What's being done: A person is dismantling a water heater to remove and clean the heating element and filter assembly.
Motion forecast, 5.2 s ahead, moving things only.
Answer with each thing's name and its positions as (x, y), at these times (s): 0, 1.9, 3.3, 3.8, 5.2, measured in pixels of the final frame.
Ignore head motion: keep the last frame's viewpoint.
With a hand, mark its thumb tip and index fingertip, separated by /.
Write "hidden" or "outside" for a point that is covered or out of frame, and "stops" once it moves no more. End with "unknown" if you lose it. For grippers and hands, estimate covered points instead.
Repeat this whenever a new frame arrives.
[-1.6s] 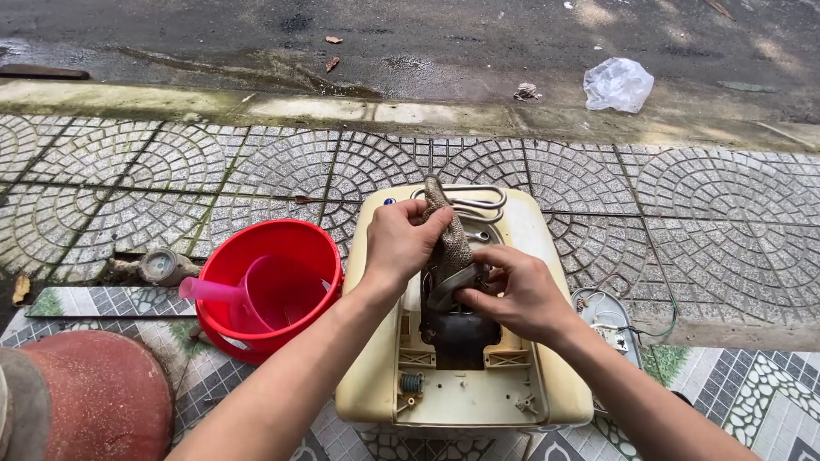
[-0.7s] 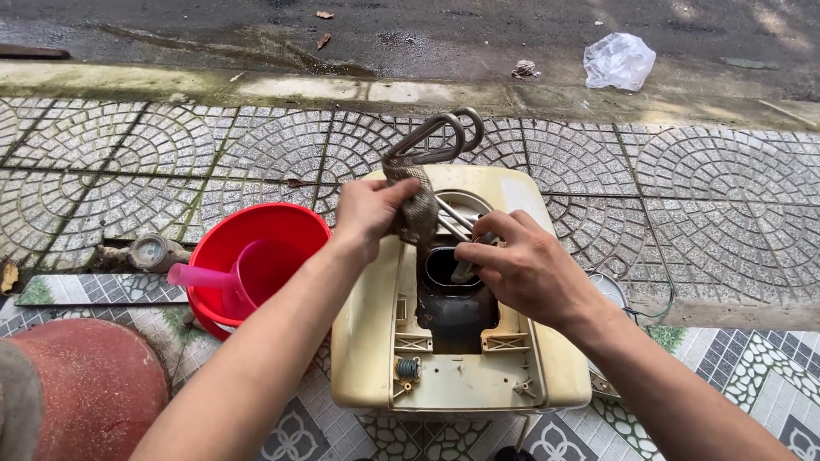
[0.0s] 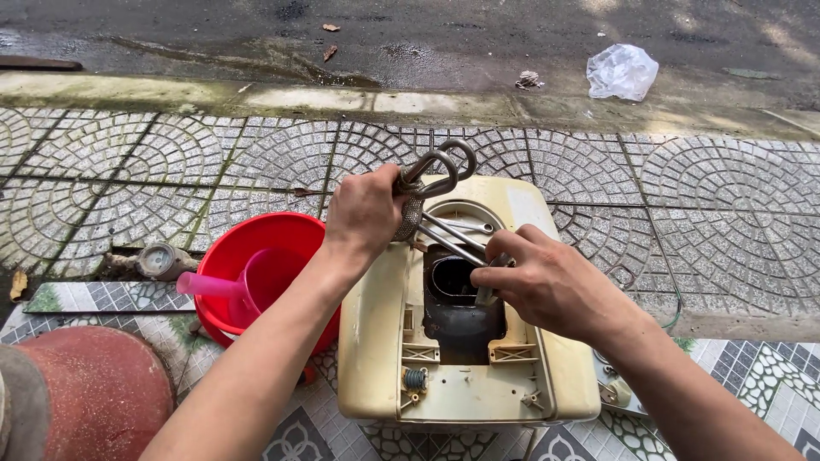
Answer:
looped metal heating element: (438, 218) (459, 224) (491, 241) (455, 229) (452, 244)
metallic mesh scouring cloth: (406, 211) (427, 166) (462, 222) (493, 248) (475, 266)
left hand: (408, 198)/(406, 182) (416, 173)/(418, 154) (462, 208)/(462, 193) (492, 270)/(487, 256) (465, 273)/(464, 282)
right hand: (503, 288)/(476, 280) (543, 453)/(558, 447) (541, 245)/(517, 246) (521, 224)/(508, 234) (478, 224)/(495, 216)

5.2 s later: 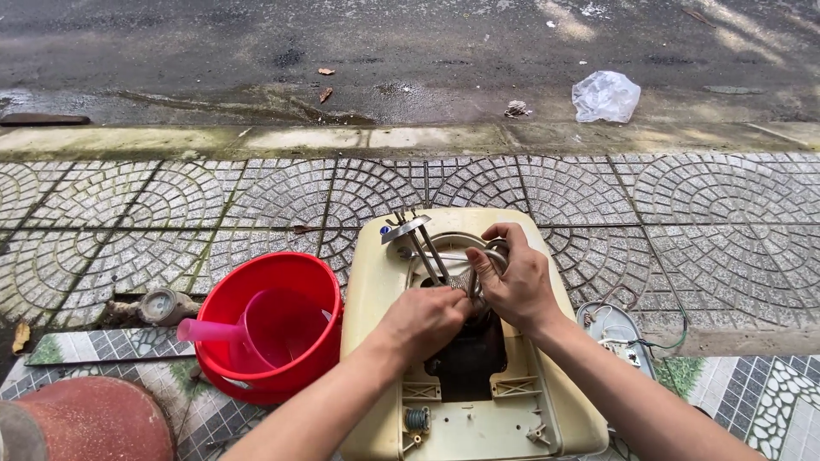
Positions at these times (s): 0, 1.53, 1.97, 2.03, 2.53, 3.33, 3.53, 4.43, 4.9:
looped metal heating element: (442, 266) (462, 264) (453, 257) (451, 257) (458, 261) (468, 256) (468, 258) (467, 253) (453, 254)
metallic mesh scouring cloth: (466, 287) (416, 207) (408, 195) (408, 196) (414, 198) (455, 249) (444, 231) (435, 242) (437, 260)
left hand: (457, 294)/(457, 303) (392, 223)/(401, 217) (390, 212)/(397, 205) (391, 216)/(397, 206) (399, 215)/(406, 206) (443, 248)/(448, 250) (440, 253)/(442, 253) (445, 277)/(453, 255) (450, 294)/(447, 267)

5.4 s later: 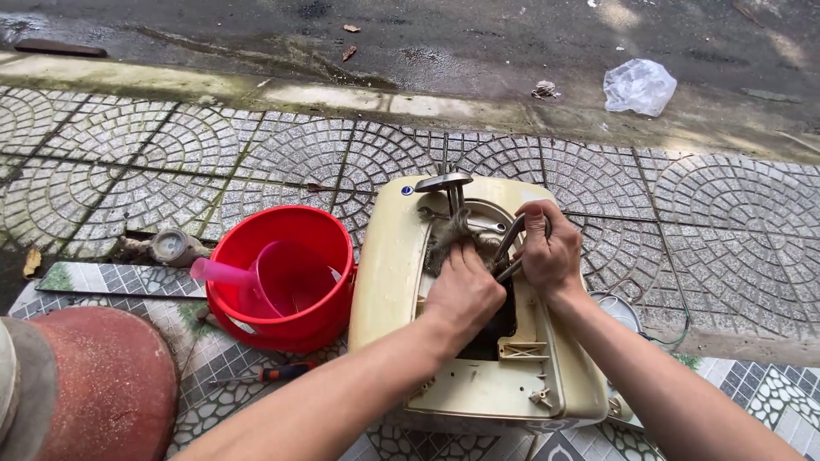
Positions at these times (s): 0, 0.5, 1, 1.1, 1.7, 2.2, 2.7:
looped metal heating element: (480, 237) (479, 228) (483, 231) (486, 239) (480, 233) (467, 228) (436, 226)
metallic mesh scouring cloth: (454, 236) (449, 219) (454, 233) (447, 192) (454, 229) (451, 247) (410, 256)
left hand: (474, 262)/(467, 243) (464, 242)/(460, 237) (457, 254)/(454, 255) (448, 219)/(448, 222) (458, 249)/(456, 251) (450, 276)/(451, 278) (405, 303)/(417, 279)
right hand: (530, 200)/(511, 215) (527, 200)/(509, 213) (531, 197)/(509, 213) (531, 197)/(509, 214) (526, 196)/(505, 211) (516, 197)/(498, 206) (467, 207)/(455, 209)

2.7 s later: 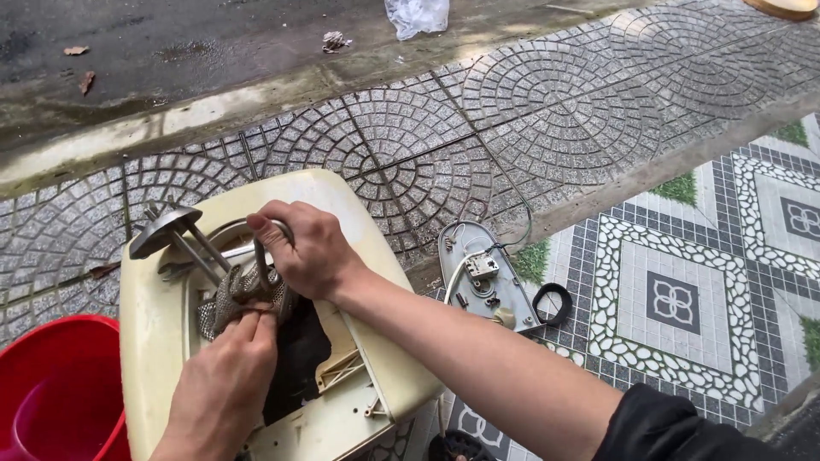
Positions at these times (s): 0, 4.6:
looped metal heating element: (228, 262) (276, 325)
metallic mesh scouring cloth: (241, 295) (320, 225)
right hand: (254, 226)/(253, 230) (364, 105)/(372, 97)

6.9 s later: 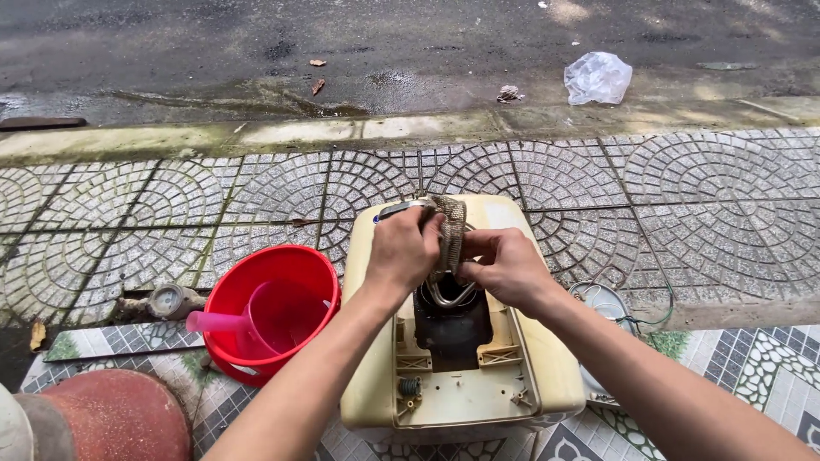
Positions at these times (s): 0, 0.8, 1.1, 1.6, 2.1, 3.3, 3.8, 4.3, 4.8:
metallic mesh scouring cloth: (447, 230) (444, 237) (441, 237) (421, 228) (444, 234) (433, 236) (427, 239) (429, 232) (432, 227)
small flat metal bracket: (463, 246) (468, 246) (466, 244) (452, 233) (473, 220) (453, 239) (454, 243) (449, 248) (451, 240)
left hand: (451, 222)/(435, 227) (454, 229)/(451, 244) (445, 226)/(443, 240) (417, 206)/(427, 221) (470, 248)/(457, 237) (457, 241)/(453, 254) (438, 227)/(446, 260) (448, 212)/(442, 252) (408, 201)/(442, 236)
right hand: (458, 269)/(451, 255) (456, 256)/(459, 228) (455, 253)/(455, 223) (468, 236)/(467, 223) (470, 234)/(478, 192) (457, 279)/(448, 190) (446, 276)/(456, 197) (445, 287)/(452, 211) (460, 278)/(466, 198)

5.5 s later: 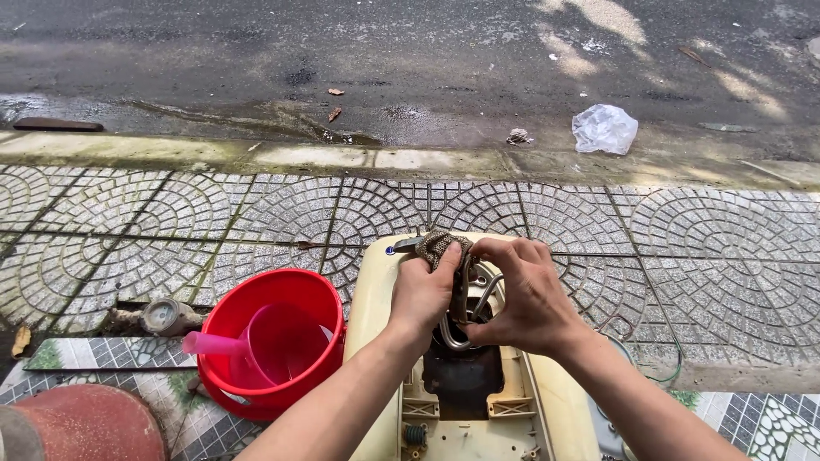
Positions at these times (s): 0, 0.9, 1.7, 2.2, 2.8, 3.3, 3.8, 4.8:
metallic mesh scouring cloth: (441, 250) (446, 252) (469, 251) (468, 250) (472, 242) (449, 253) (457, 257) (451, 260)
small flat metal bracket: (463, 284) (470, 279) (496, 259) (492, 266) (501, 258) (492, 264) (485, 268) (475, 262)
left hand: (457, 253)/(458, 287) (468, 248)/(460, 285) (492, 265)/(478, 288) (494, 263)/(471, 287) (485, 270)/(470, 286) (442, 246)/(447, 255) (478, 270)/(479, 258) (483, 281)/(478, 273)
right hand: (464, 325)/(474, 245) (467, 319)/(481, 238) (483, 279)/(495, 223) (469, 298)/(483, 229) (475, 277)/(499, 222) (471, 290)/(501, 263) (470, 308)/(504, 232) (459, 304)/(488, 232)

